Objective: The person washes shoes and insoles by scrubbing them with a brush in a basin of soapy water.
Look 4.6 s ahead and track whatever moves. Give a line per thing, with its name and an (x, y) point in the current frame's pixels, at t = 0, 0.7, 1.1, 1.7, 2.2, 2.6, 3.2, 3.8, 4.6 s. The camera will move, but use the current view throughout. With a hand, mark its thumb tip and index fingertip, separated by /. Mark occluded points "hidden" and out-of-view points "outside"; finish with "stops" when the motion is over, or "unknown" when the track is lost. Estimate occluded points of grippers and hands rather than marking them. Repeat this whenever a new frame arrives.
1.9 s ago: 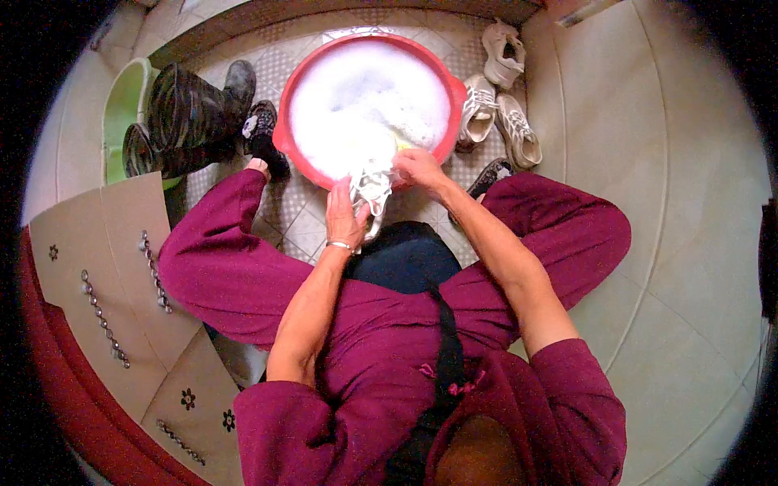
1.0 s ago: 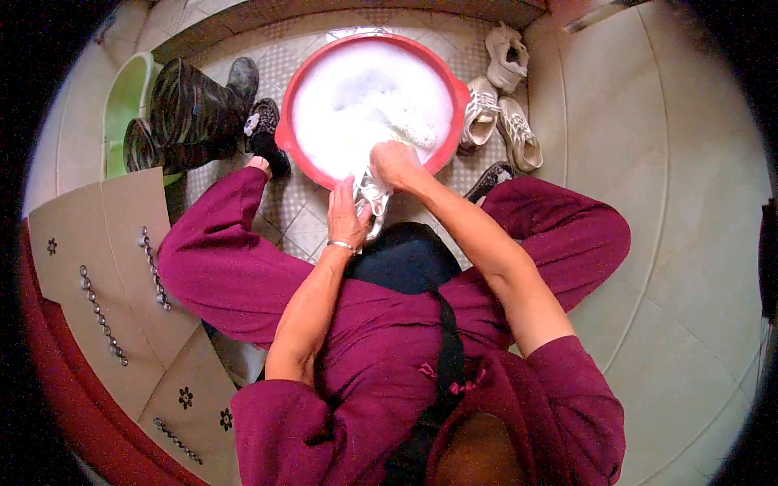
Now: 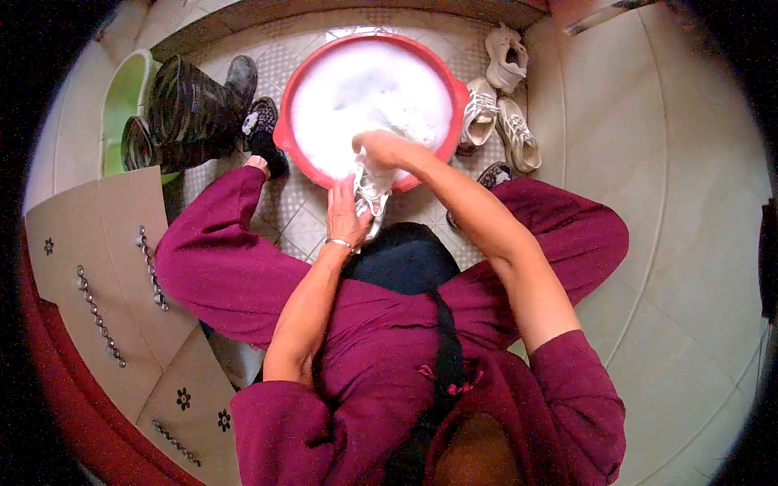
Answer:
left hand: (368, 207)/(353, 175) (358, 216)/(341, 177) (354, 211)/(359, 206) (365, 203)/(361, 189) (364, 204)/(359, 188) (369, 204)/(364, 194) (365, 175)/(368, 172) (365, 192)/(373, 170) (380, 179)/(375, 170)
right hand: (367, 161)/(358, 150) (377, 196)/(373, 161) (378, 190)/(375, 162) (384, 188)/(382, 179) (380, 188)/(379, 171) (381, 185)/(386, 176) (390, 198)/(385, 188) (397, 197)/(385, 183) (387, 180)/(395, 173)

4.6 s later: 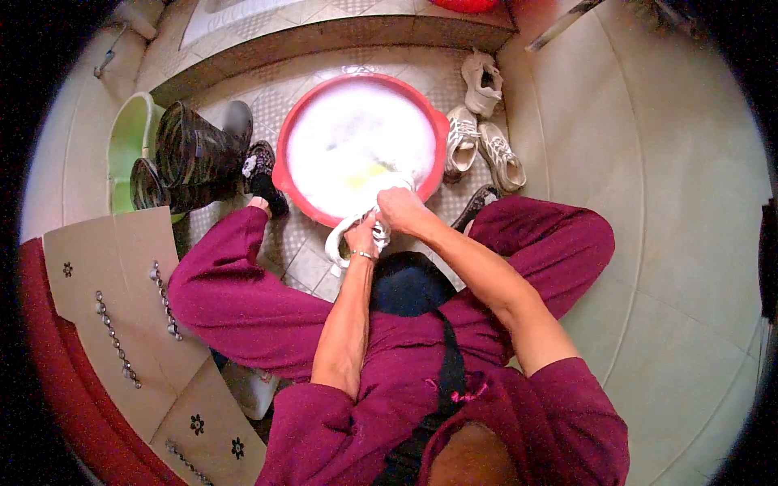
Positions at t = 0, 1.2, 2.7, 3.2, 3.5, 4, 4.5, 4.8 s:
left hand: (374, 212)/(369, 205) (377, 213)/(374, 210) (378, 220)/(374, 222) stops

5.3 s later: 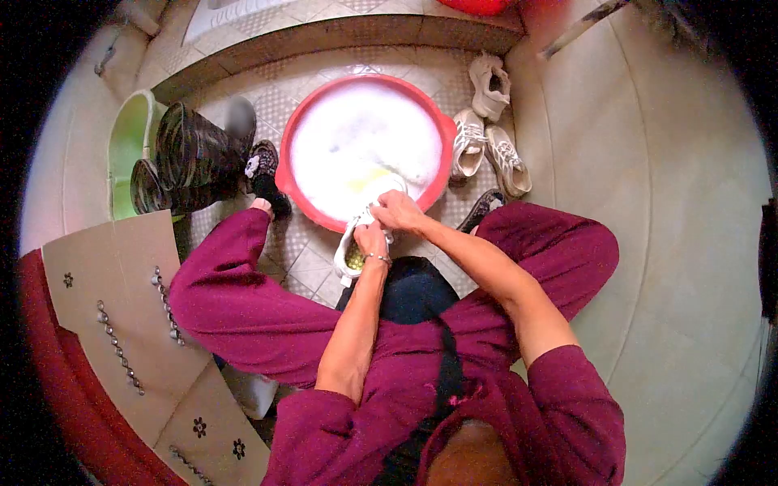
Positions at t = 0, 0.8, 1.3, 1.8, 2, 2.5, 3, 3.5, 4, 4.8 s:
left hand: (378, 217)/(379, 219) (379, 227)/(374, 223) (375, 225)/(375, 218) (382, 226)/(383, 221) (383, 226)/(381, 222) (384, 223)/(387, 220) (376, 217)/(383, 216) (378, 215)/(383, 212) (372, 210)/(382, 213) (360, 211)/(385, 211)
right hand: (374, 211)/(384, 215) (383, 212)/(392, 215) (391, 220)/(400, 224) (388, 218)/(395, 213) (394, 222)/(396, 214) (399, 225)/(399, 223) (376, 247)/(373, 235) (391, 182)/(394, 180) (403, 180)/(404, 185) (400, 169)/(400, 169)

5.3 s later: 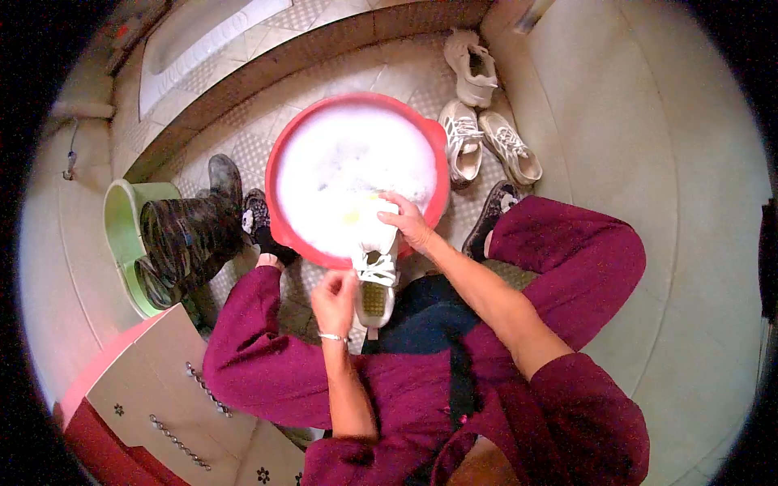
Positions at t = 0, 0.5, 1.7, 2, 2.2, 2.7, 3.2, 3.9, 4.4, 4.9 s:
yellow scrub brush: hidden hidden hidden hidden (366, 171) (338, 218) (350, 208) (355, 192) (365, 177) (368, 176)
left hand: (354, 275)/(353, 277) (355, 224)/(346, 213) (357, 218)/(351, 209) (358, 219)/(352, 209) (358, 217)/(350, 205) (350, 215)/(357, 206) (361, 216)/(363, 210) (365, 228)/(366, 223) stops
right hand: (381, 213)/(378, 200) (385, 190)/(383, 163) (380, 200)/(385, 173) (379, 189)/(386, 170) (374, 193)/(378, 169) (347, 238)/(334, 204) (351, 226)/(346, 192) (353, 199)/(358, 176) (358, 184)/(357, 161) (367, 193)/(361, 169)

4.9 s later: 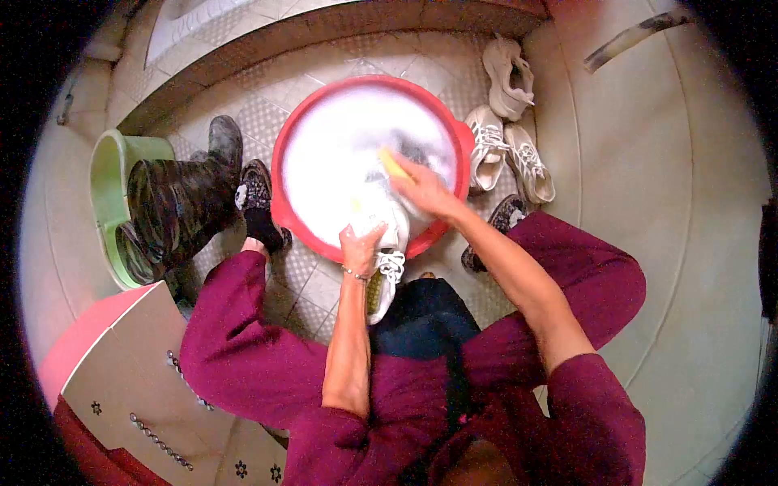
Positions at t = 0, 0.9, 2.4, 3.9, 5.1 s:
yellow scrub brush: (395, 169) (372, 212) (369, 189) (368, 174) (379, 171)
right hand: (392, 187)/(388, 160) (369, 230)/(366, 197) (368, 200)/(364, 166) (364, 183)/(363, 156) (376, 182)/(372, 158)

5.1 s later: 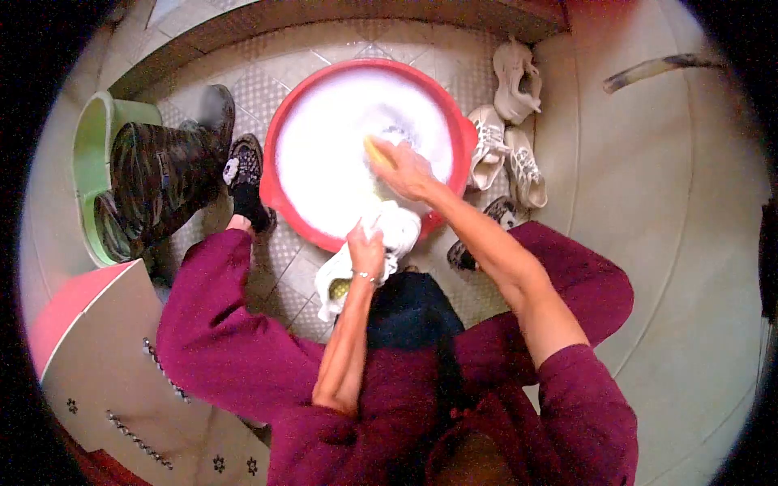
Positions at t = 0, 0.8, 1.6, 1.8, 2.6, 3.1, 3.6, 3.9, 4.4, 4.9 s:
white lace-up sneaker: (379, 253) (379, 256) (376, 260) (374, 264) (373, 269) (380, 266) (386, 263) (393, 257) (388, 250) (392, 257)
yellow scrub brush: (379, 158) (368, 180) (382, 168) (366, 212) (363, 212) (399, 209) (385, 191) (369, 175) (395, 151) (363, 190)
left hand: (377, 230)/(378, 211) (382, 225)/(381, 217) (383, 231)/(382, 221) (375, 219)/(385, 213) (361, 214)/(371, 206) (365, 219)/(375, 217) (374, 209)/(386, 220) (371, 214)/(381, 228) (338, 213)/(347, 236) (358, 203)/(372, 198)
right hand: (376, 169)/(374, 144) (365, 196)/(362, 162) (376, 184)/(380, 153) (372, 227)/(364, 188) (364, 224)/(359, 186) (390, 212)/(376, 179) (380, 197)/(369, 155) (367, 194)/(359, 160) (397, 172)/(397, 144) (363, 206)/(354, 170)

